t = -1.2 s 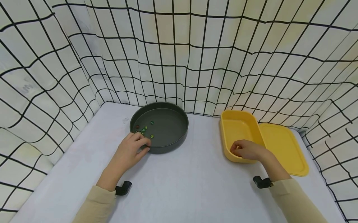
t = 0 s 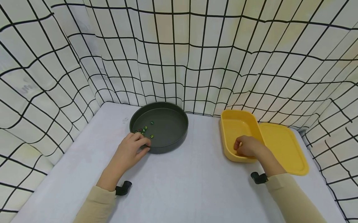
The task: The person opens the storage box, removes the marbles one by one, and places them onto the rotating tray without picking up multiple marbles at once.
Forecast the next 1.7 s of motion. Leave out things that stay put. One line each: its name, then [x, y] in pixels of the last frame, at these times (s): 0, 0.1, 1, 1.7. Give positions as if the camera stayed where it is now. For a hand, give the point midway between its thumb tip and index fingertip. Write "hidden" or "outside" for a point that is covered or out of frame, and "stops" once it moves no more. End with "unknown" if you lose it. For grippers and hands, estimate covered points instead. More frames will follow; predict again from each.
small glass marble: hidden hidden [217, 128] [178, 129]
right hand: [229, 151] [231, 151] [210, 128] [173, 129]

